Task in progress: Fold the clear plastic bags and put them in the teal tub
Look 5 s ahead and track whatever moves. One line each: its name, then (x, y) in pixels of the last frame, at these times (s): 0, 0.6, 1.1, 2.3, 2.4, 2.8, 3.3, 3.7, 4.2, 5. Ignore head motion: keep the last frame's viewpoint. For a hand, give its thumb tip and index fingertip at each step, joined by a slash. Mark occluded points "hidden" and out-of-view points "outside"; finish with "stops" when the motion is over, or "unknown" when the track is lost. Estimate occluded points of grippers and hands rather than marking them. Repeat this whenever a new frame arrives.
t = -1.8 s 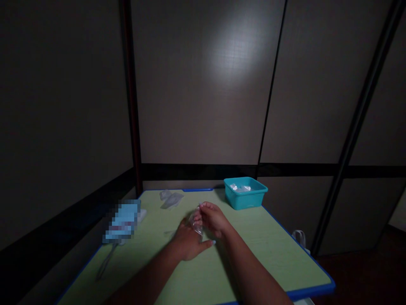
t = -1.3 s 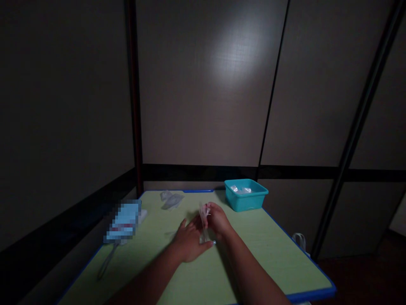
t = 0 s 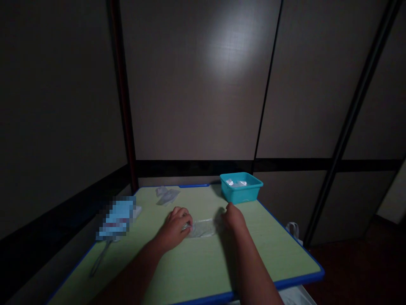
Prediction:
clear plastic bag: (203, 228) (202, 229) (201, 228) (204, 227) (204, 227) (202, 223) (195, 222) (193, 222) (190, 226) (183, 226)
left hand: (191, 228)/(192, 227) (188, 226)/(189, 217) (185, 222)/(188, 221) (192, 232)/(196, 226) (192, 232)/(196, 225) (193, 232)/(196, 225) (194, 232)/(195, 225) (195, 233)/(196, 224) (180, 203)/(185, 206) (180, 201)/(183, 208)
right hand: (224, 216)/(227, 210) (223, 217)/(225, 212) (226, 216)/(223, 212) (220, 212)/(218, 207) (217, 210)/(217, 205) (211, 202)/(213, 198) (201, 203)/(202, 196) (198, 204)/(200, 197) (195, 204)/(197, 200) (191, 204)/(190, 206)

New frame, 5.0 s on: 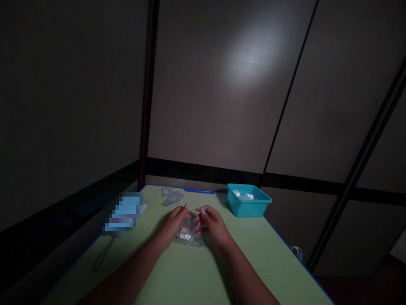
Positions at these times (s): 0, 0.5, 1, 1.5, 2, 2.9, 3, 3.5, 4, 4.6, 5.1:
clear plastic bag: (189, 232) (190, 232) (186, 231) (181, 232) (186, 234) (177, 232) (176, 232) (180, 237) (184, 236) stops
right hand: (201, 211)/(198, 212) (198, 223)/(198, 217) (187, 249)/(192, 216) (183, 252)/(186, 219) (188, 249)/(190, 218) (177, 258)/(181, 226) (176, 260)/(179, 229) (182, 248)/(181, 224) (188, 251)/(191, 227) (189, 256)/(191, 229) (190, 256)/(191, 230)

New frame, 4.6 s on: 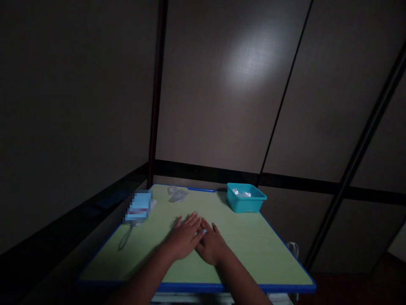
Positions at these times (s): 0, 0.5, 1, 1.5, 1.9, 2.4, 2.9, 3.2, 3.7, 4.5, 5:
clear plastic bag: (188, 226) (187, 225) (186, 227) (190, 229) (186, 226) (191, 224) (193, 228) (192, 227) (193, 227) (191, 226) (198, 227)
left hand: (202, 231)/(202, 219) (201, 233)/(196, 221) (185, 230)/(176, 218) (188, 238)/(189, 225) (184, 232)/(182, 221) (191, 237)/(191, 224) (186, 235)/(188, 220) (186, 235)/(187, 221) (191, 244)/(194, 231) (190, 241)/(191, 220) (200, 236)/(202, 222)

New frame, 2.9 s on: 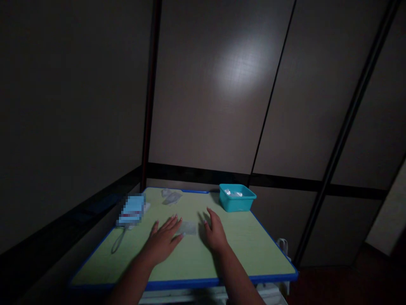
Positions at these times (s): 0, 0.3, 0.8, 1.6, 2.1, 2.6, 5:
left hand: (180, 235)/(182, 221) (180, 235)/(181, 222) (185, 244)/(188, 231) (184, 241)/(185, 221) (193, 236)/(196, 222) (193, 231)/(196, 220) (183, 216)/(182, 212)
right hand: (205, 223)/(206, 209) (211, 216)/(208, 208) (216, 212)/(207, 208) (211, 208)/(197, 214) (210, 210)/(196, 217) (213, 208)/(199, 215) (209, 220)/(209, 222)

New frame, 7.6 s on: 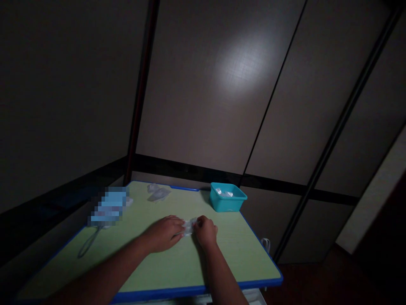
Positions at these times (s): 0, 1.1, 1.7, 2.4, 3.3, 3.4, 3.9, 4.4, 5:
clear plastic bag: (189, 226) (186, 228) (186, 227) (185, 226) (183, 225) (188, 223) (183, 221) (177, 222) (176, 224)
left hand: (183, 235)/(187, 232) (179, 239)/(187, 232) (178, 240)/(185, 235) (177, 240)/(185, 234) (177, 242)/(185, 236) (177, 242)/(184, 237) (178, 242)/(183, 238) (174, 211)/(178, 205) (178, 214)/(176, 223)
right hand: (197, 224)/(198, 221) (197, 226)/(198, 221) (199, 220)/(200, 223) (191, 219)/(194, 226) (189, 219)/(190, 221) (186, 225)/(192, 217) (184, 222)/(185, 212) (180, 228)/(183, 213) (171, 234)/(181, 212)

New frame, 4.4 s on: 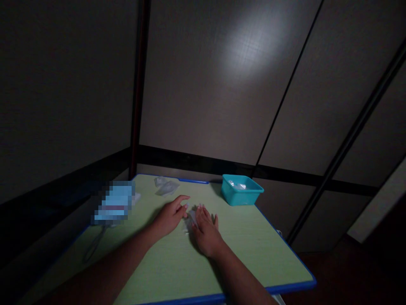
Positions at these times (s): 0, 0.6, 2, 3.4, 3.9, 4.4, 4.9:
left hand: (187, 206)/(190, 199) (192, 210)/(189, 219) (189, 232)/(191, 212) (185, 204)/(185, 193) (182, 208)/(182, 207) (186, 221)/(185, 217) (183, 217)/(181, 215)
right hand: (194, 225)/(196, 208) (185, 232)/(194, 207) (186, 237)/(194, 213) (174, 220)/(175, 206) (209, 192)/(213, 182) (219, 187)/(217, 190) (190, 216)/(193, 218)

